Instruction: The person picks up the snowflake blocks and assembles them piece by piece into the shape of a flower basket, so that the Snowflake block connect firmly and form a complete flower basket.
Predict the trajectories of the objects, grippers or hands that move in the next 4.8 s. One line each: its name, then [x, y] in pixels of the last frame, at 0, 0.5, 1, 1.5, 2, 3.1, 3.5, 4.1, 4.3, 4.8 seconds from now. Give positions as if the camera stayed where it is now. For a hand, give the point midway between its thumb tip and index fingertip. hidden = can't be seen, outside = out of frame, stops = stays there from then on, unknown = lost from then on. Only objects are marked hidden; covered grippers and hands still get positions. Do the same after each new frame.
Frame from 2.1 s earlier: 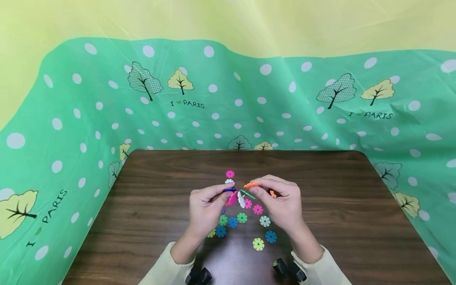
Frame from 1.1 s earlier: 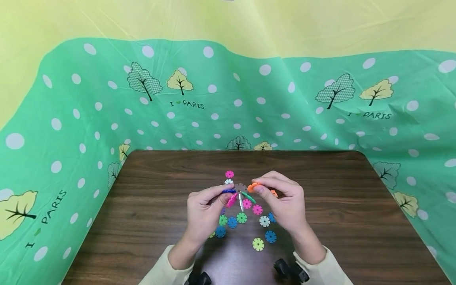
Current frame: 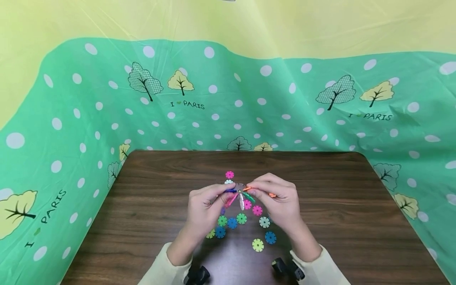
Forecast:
multicolored snowflake block assembly: [239, 194] [233, 183] [223, 185] [226, 183] [228, 185] [230, 189] [233, 184] [231, 186] [229, 185] [220, 177]
orange snowflake block: [248, 188] [241, 183] [228, 191] [232, 187] [232, 193] [228, 200] [230, 192] [229, 194] [228, 193] [222, 185]
yellow snowflake block: hidden [239, 197] [238, 195] [242, 191] [244, 178] [238, 187] [242, 181] [240, 183] [236, 180] [225, 171]
left hand: [241, 192] [239, 182] [228, 176] [232, 182] [235, 179] [235, 183] [234, 180] [234, 183] [229, 179] [225, 178]
right hand: [256, 191] [248, 187] [246, 193] [249, 190] [254, 176] [249, 187] [252, 182] [249, 185] [248, 182] [240, 178]

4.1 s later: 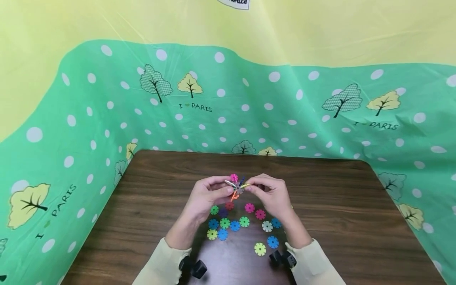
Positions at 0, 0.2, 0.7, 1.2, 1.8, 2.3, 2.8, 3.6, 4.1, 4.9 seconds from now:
multicolored snowflake block assembly: [237, 188] [234, 187] [225, 179] [225, 179] [225, 179] [232, 183] [237, 188] [237, 190] [241, 193] [240, 194]
orange snowflake block: [234, 196] [234, 195] [228, 187] [228, 187] [229, 188] [235, 194] [237, 197] [238, 200] [245, 202] [243, 203]
yellow snowflake block: [245, 185] [242, 182] [231, 172] [230, 172] [231, 171] [236, 175] [242, 181] [241, 185] stops
pink snowflake block: [234, 177] [234, 177] [234, 177] [235, 179] [242, 171] [244, 183] [247, 187] [246, 191] [251, 191] [249, 194]
left hand: [239, 184] [235, 181] [231, 180] [231, 180] [230, 176] [236, 180] [240, 181] [242, 185] [244, 190] [244, 189]
right hand: [254, 188] [253, 185] [244, 180] [241, 178] [249, 170] [255, 183] [255, 188] [252, 191] [259, 191] [256, 193]

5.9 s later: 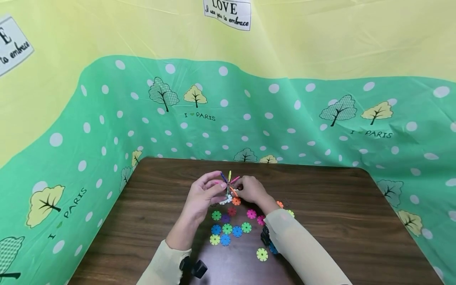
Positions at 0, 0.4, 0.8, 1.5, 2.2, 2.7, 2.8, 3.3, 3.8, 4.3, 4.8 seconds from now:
multicolored snowflake block assembly: [229, 184] [228, 185] [232, 186] [238, 189] [239, 192] [240, 191] [241, 190] [234, 187] [231, 187] [233, 189] [232, 192]
orange snowflake block: [234, 191] [235, 191] [238, 192] [245, 194] [245, 199] [246, 198] [247, 197] [239, 193] [239, 192] [240, 195] [240, 198]
yellow snowflake block: [229, 176] [228, 176] [232, 178] [238, 179] [239, 183] [240, 182] [241, 182] [232, 179] [228, 179] [230, 181] [230, 182]
pink snowflake block: [235, 180] [234, 179] [238, 180] [245, 182] [245, 186] [246, 185] [247, 185] [239, 181] [236, 179] [238, 182] [237, 185]
white snowflake block: [235, 192] [240, 187] [247, 181] [248, 188] [247, 192] [248, 191] [249, 191] [242, 187] [240, 185] [241, 188] [240, 191]
pink snowflake block: [251, 214] [251, 214] [251, 214] [251, 214] [251, 214] [251, 214] [251, 214] [251, 214] [250, 213] [252, 211] [254, 184]
left hand: [230, 179] [231, 182] [236, 184] [242, 187] [244, 189] [245, 188] [246, 188] [236, 185] [236, 184] [238, 186] [241, 186]
right hand: [240, 192] [244, 188] [255, 183] [259, 191] [256, 194] [255, 195] [256, 195] [256, 193] [256, 213] [257, 213] [263, 182]

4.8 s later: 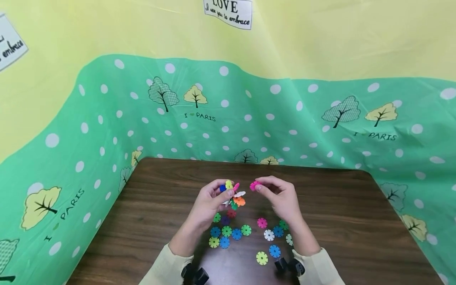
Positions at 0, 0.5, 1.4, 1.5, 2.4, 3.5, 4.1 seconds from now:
multicolored snowflake block assembly: [232, 195] [236, 200] [234, 192] [235, 193] [235, 195] [223, 185] [229, 195]
orange snowflake block: [239, 201] [240, 212] hidden hidden [232, 191] [218, 178] hidden
yellow snowflake block: [229, 184] [237, 194] [238, 190] [239, 191] [243, 197] [228, 190] [236, 192]
pink snowflake block: [237, 187] [242, 197] [242, 195] [243, 196] hidden hidden hidden
white snowflake block: [240, 194] [245, 206] [241, 202] [241, 202] [239, 188] [225, 178] hidden
pink snowflake block: [254, 186] [250, 193] [249, 191] [250, 191] [248, 187] [233, 179] [233, 182]
orange snowflake block: hidden hidden hidden hidden hidden [238, 204] [251, 187]
left hand: [240, 188] [248, 197] [242, 190] [244, 191] [244, 193] [226, 180] [235, 191]
right hand: [263, 185] [259, 191] [256, 191] [257, 190] [254, 195] [243, 206] [258, 185]

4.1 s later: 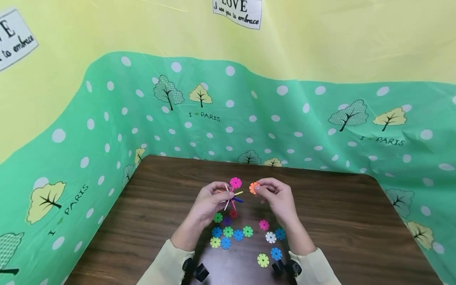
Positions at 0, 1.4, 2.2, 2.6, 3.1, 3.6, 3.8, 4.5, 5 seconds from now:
multicolored snowflake block assembly: [232, 196] [237, 205] [224, 193] [225, 193] [227, 195] [233, 198] [233, 199] [234, 198] [231, 196]
yellow snowflake block: [239, 193] hidden [224, 187] [225, 187] [227, 189] [234, 192] [234, 193] [235, 193] [229, 191]
pink snowflake block: [236, 183] [233, 192] [214, 183] [215, 184] [217, 186] [225, 188] [225, 188] [227, 190] [219, 191]
orange snowflake block: [254, 188] [244, 193] [225, 179] [226, 180] [227, 181] [236, 185] [236, 186] [238, 188] [227, 183]
white snowflake block: hidden hidden hidden hidden [249, 189] [248, 190] [246, 192] [245, 195] [238, 184]
left hand: [238, 192] [246, 201] [232, 192] [233, 193] [234, 193] [242, 196] [242, 196] [243, 197] [240, 192]
right hand: [261, 187] [258, 193] [235, 201] [241, 201] [252, 190] [257, 190] [255, 191] [253, 195] [257, 200]

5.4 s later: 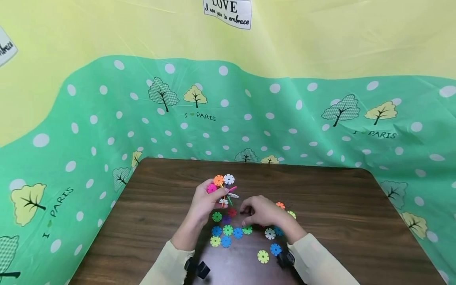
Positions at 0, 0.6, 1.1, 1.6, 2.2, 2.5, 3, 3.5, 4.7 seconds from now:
multicolored snowflake block assembly: [224, 192] [223, 192] [225, 192] [229, 195] [231, 198] [232, 199] [228, 192] stops
yellow snowflake block: [222, 187] [220, 186] [222, 187] [228, 191] [229, 192] [230, 193] [224, 188] stops
pink snowflake block: [212, 188] [209, 188] [211, 189] [217, 192] [219, 195] [220, 195] [215, 190] stops
orange snowflake block: [219, 180] [216, 180] [218, 181] [224, 183] [227, 187] [228, 188] [221, 181] stops
white snowflake block: [229, 179] [227, 179] [228, 180] [234, 183] [237, 187] [238, 188] [231, 181] stops
green snowflake block: [247, 230] [246, 226] [245, 204] [250, 190] [245, 192] [244, 194] [240, 186] stops
left hand: [233, 188] [232, 187] [234, 189] [240, 193] [241, 194] [242, 195] [237, 190] stops
right hand: [248, 220] [250, 229] [253, 205] [260, 189] [255, 193] [253, 195] [266, 185] [292, 199] [289, 193]

